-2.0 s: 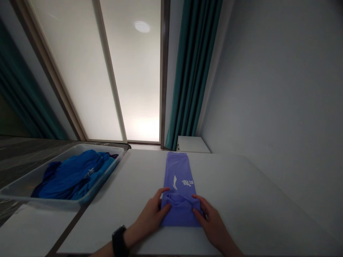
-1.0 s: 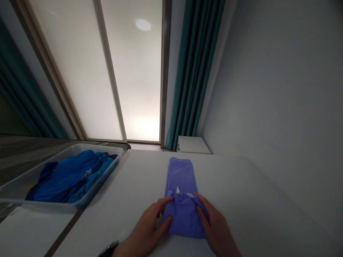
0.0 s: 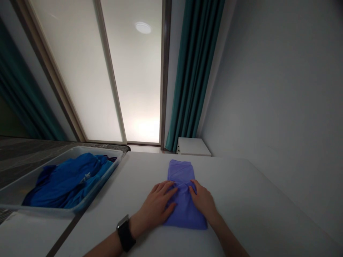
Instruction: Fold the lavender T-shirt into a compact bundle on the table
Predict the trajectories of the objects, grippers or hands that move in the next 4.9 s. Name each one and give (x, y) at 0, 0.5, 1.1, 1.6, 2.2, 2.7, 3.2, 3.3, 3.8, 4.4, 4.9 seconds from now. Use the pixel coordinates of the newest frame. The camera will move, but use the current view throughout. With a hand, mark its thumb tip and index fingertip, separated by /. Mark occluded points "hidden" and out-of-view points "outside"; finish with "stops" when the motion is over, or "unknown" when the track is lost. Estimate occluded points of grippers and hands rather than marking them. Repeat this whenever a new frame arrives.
lavender T-shirt with white print: (183, 196) (182, 196) (179, 202) (179, 201) (179, 205) stops
left hand: (174, 204)/(179, 190) (186, 215)/(186, 195) (169, 186)/(172, 171) (167, 194)/(171, 168) outside/(176, 200) (163, 208)/(167, 191) (164, 215)/(168, 201) (163, 216)/(168, 204) (176, 226)/(182, 208) (174, 230)/(181, 212) (169, 205)/(173, 197)
right hand: (191, 186)/(191, 181) (190, 191)/(189, 185) (190, 199)/(188, 192) (189, 200)/(189, 193) (190, 200)/(188, 194) (192, 199)/(189, 192) (192, 199)/(190, 194) (192, 200)/(189, 195) (192, 201)/(189, 192) (185, 200)/(185, 201) (188, 198)/(187, 203)

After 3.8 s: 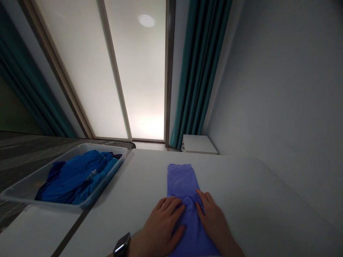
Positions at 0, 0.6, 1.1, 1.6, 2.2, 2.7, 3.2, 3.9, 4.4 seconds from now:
lavender T-shirt with white print: (186, 206) (185, 205) (184, 206) (183, 206) (183, 206) (180, 200) (179, 201) (182, 201) (182, 201)
left hand: (181, 228)/(188, 209) (180, 232)/(187, 213) (174, 205)/(179, 196) (173, 193)/(170, 197) (181, 213)/(185, 194) (176, 204)/(180, 189) (173, 183)/(176, 172) (168, 169)/(175, 165) (168, 169)/(175, 165)
right hand: (199, 201)/(195, 191) (191, 200)/(191, 202) (193, 198)/(193, 203) (195, 198)/(194, 205) (189, 215)/(184, 199) (180, 211)/(180, 194) (180, 213)/(181, 193) (196, 170)/(193, 167) (194, 166)/(194, 168)

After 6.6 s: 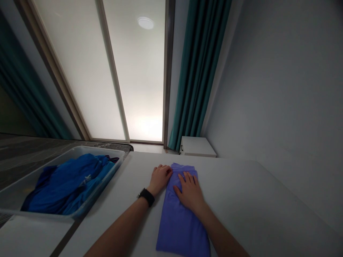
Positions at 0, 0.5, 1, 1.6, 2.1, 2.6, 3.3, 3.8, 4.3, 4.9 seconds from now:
lavender T-shirt with white print: (182, 207) (182, 207) (183, 207) (183, 207) (184, 202) (186, 200) (187, 194) (185, 194) (190, 193) (198, 212)
left hand: (172, 171)/(171, 174) (172, 180)/(175, 181) (176, 243)/(188, 216) outside/(185, 218) (172, 226)/(182, 214) (176, 214)/(177, 218) (173, 198)/(173, 187) (170, 193)/(170, 187) (175, 170)/(175, 179) (175, 214)/(177, 207)
right hand: (176, 186)/(179, 175) (189, 188)/(185, 181) (186, 249)/(182, 234) (198, 240)/(186, 236) (197, 229)/(191, 220) (201, 223)/(193, 215) (200, 185)/(198, 179) (195, 182)/(197, 171) (196, 176)/(197, 178) (188, 179)/(188, 183)

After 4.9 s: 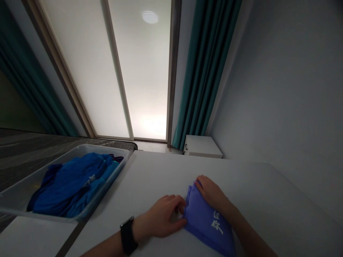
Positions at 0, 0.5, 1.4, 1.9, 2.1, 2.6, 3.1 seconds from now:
left hand: (184, 222)/(185, 213) (184, 231)/(185, 228) (176, 231)/(177, 227) (178, 229)/(182, 233) (183, 222)/(187, 219) (209, 239)/(211, 201) (204, 223)/(201, 197)
right hand: (196, 182)/(195, 186) (195, 182)/(196, 187) (195, 183)/(192, 182) (207, 249)/(194, 219) (209, 237)/(196, 215) (208, 244)/(208, 204) (217, 212)/(207, 198)

